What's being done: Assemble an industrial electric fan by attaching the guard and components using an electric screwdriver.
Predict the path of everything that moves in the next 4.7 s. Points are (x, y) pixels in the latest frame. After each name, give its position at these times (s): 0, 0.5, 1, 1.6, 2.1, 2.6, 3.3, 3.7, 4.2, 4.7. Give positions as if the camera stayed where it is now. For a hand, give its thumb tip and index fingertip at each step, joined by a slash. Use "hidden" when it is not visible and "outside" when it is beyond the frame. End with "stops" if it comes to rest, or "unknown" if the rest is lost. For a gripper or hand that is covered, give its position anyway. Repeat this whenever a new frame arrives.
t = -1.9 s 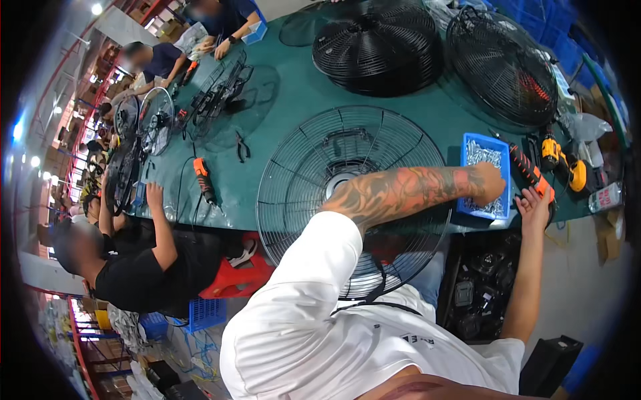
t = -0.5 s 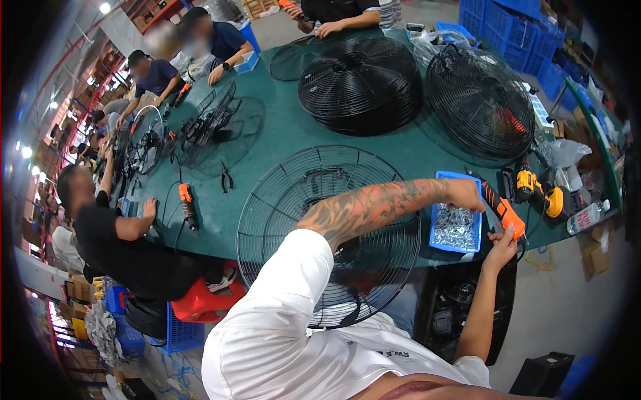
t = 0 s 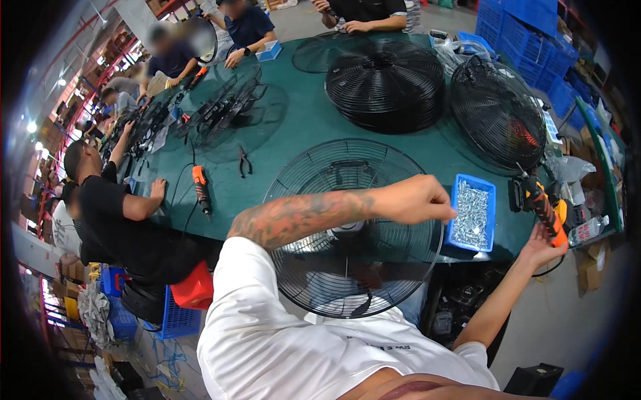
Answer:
orange and black electric screwdriver: (547, 213) (489, 233) (470, 246) (423, 227) (415, 192) (384, 151) (377, 151) (384, 159) (373, 155) (370, 159)
small silver screw: hidden (400, 248) (385, 256) (358, 262) (365, 230) (372, 190) (355, 192) (347, 193) (337, 195) (333, 191)
left hand: (453, 216)/(436, 223) (395, 261)/(385, 253) (384, 266)/(376, 257) (366, 273)/(353, 260) (327, 233)/(317, 202) (250, 201)/(255, 203) (257, 205)/(262, 204) (264, 205)/(269, 201) (270, 210)/(271, 199) (271, 216)/(272, 203)
right hand: (567, 240)/(558, 223) (553, 234)/(521, 193) (536, 259)/(493, 218) (470, 223)/(428, 184) (449, 174)/(421, 149) (367, 128)/(371, 128) (346, 151)/(357, 145) (344, 168)/(349, 158) (359, 155)/(357, 144) (362, 159)/(362, 151)

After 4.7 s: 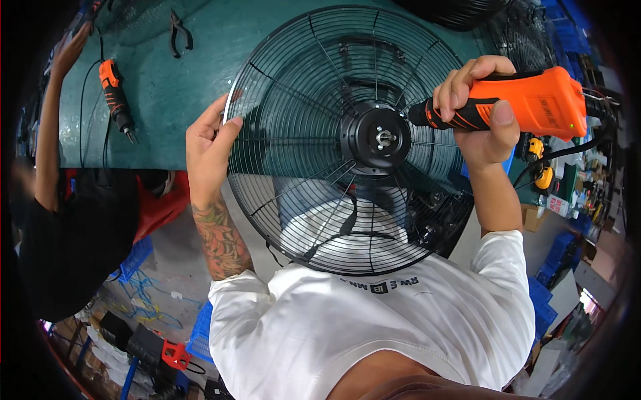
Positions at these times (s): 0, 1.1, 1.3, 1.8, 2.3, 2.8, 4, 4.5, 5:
orange and black electric screwdriver: (501, 104) (497, 106) (501, 101) (562, 141) (550, 157) (553, 189) (509, 73) (461, 57) (459, 68)
small silver screw: hidden hidden hidden hidden (404, 126) (406, 136) (370, 104) (362, 110) (361, 110)
left hand: (239, 120)/(238, 94) (236, 114)/(236, 90) (238, 110)/(240, 90) (173, 118)/(190, 96) (398, 155)/(406, 152) (414, 177)/(400, 166) (186, 134)/(191, 106) (187, 146)/(199, 120) (218, 156)/(233, 127)
right hand: (502, 106)/(472, 68) (494, 114)/(463, 64) (501, 120)/(470, 66) (583, 152)/(562, 96) (587, 167)/(563, 114) (583, 210)/(566, 148) (528, 63)/(492, 14) (447, 50)/(424, 15) (442, 76)/(414, 31)

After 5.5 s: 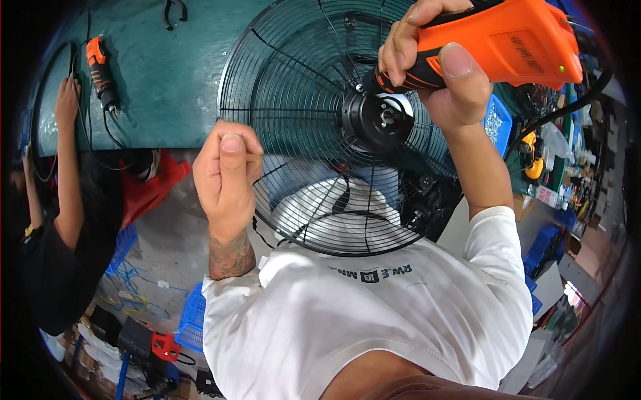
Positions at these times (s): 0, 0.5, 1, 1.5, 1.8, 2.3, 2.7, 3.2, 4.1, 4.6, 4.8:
orange and black electric screwdriver: (476, 52) (477, 50) (472, 52) (477, 48) (528, 61) (547, 243) (535, 266) (532, 241) (455, 172) (452, 172) (462, 170)
small silver screw: hidden hidden hidden (265, 146) (296, 128) (341, 141) (347, 139) (360, 163) (357, 136) stops
right hand: (468, 56)/(424, 7) (458, 62)/(419, 11) (462, 66)/(422, 21) (425, 68)/(400, 16) (534, 112)/(470, 13) (582, 291)/(604, 241) (561, 317)/(574, 269) (569, 273)/(564, 206) (451, 210)/(418, 125) (441, 229)/(407, 134) (430, 213)/(402, 120)

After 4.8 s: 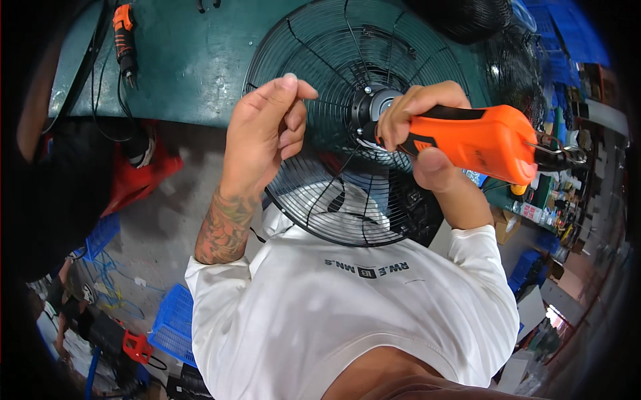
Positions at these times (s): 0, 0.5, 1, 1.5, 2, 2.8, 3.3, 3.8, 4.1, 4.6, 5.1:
orange and black electric screwdriver: (463, 138) (534, 198) (524, 221) (526, 186) (505, 154) (497, 153) (497, 153) (545, 135) (530, 97) (508, 81) (475, 67)
round black wire fan guard: (366, 118) (366, 118) (366, 118) (366, 118) (355, 119) (357, 121) (353, 119) (351, 120) (338, 119) (330, 119) (328, 118)
small silver screw: hidden (355, 145) (369, 167) (415, 147) (399, 142) (396, 143) (399, 143) stops
left hand: (290, 84)/(309, 89) (374, 158)/(371, 148) (388, 184)/(388, 175) (296, 105)/(286, 78) (233, 73)/(226, 67) (242, 73)/(250, 68) (241, 75)/(246, 71) (249, 68)/(252, 67) (244, 64)/(250, 61) stops
right hand: (441, 167)/(413, 103) (570, 270)/(585, 193) (554, 282)/(567, 224) (531, 205)/(523, 152) (497, 160)/(477, 119) (489, 168)/(465, 125) (475, 182)/(461, 140) (553, 150)/(535, 110) (503, 78)/(496, 70) (483, 80)/(474, 71) (462, 94)/(452, 77)

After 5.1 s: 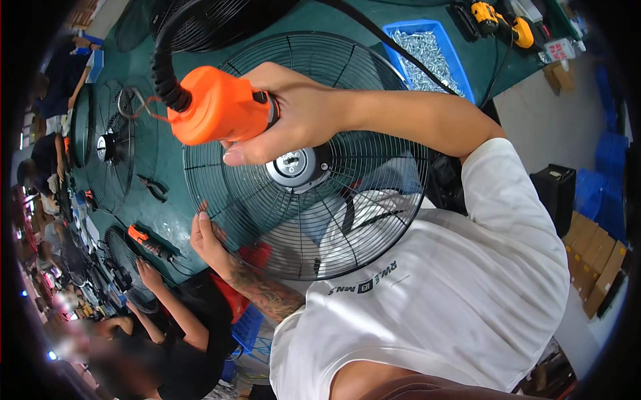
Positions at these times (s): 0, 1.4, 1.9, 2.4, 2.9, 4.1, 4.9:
orange and black electric screwdriver: (230, 110) (490, 65) (467, 61) (476, 69) stops
round black wire fan guard: (303, 158) (300, 155) (300, 155) (294, 156) (92, 145) (109, 155) (104, 152)
black fan motor with handle: (295, 164) (295, 164) (295, 164) (287, 150) (82, 142) (104, 158) hidden
left hand: (202, 215)/(207, 204) (444, 81)/(440, 57) (216, 230)/(197, 227) (259, 242)/(266, 216) (118, 204)/(114, 188) (98, 194)/(105, 187) (390, 150)/(399, 126)
right hand: (237, 169)/(236, 145) (504, 63)/(479, 51) (478, 68)/(457, 64) (446, 30)/(439, 27) (378, 121)/(379, 121) (365, 140)/(366, 143) (444, 162)/(445, 159)

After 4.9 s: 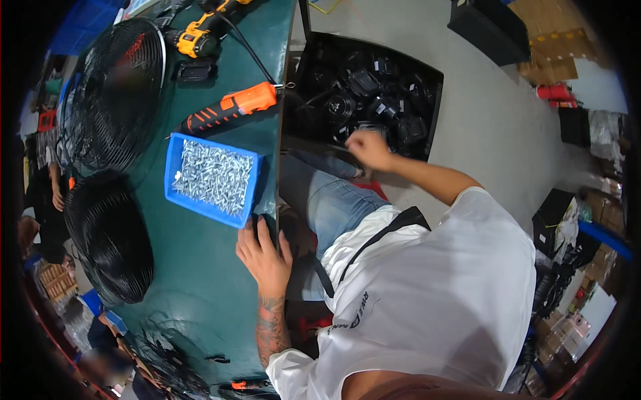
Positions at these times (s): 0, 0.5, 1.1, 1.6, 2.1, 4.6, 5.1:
black fan motor with handle: hidden (366, 87) (288, 269) (232, 295) (228, 294) (224, 297) (224, 297)
round black wire fan guard: hidden hidden hidden hidden hidden outside (220, 324)
left hand: (279, 235)/(261, 219) (277, 235)/(258, 219) (324, 278)/(251, 275) (258, 294)/(226, 313) (263, 290)/(227, 309) (222, 321)/(200, 334) (247, 379)/(229, 359)
right hand: (350, 149)/(350, 145) (386, 120)/(388, 112) (238, 229)/(262, 231) (197, 288)/(192, 274) (252, 303)/(204, 290) unknown

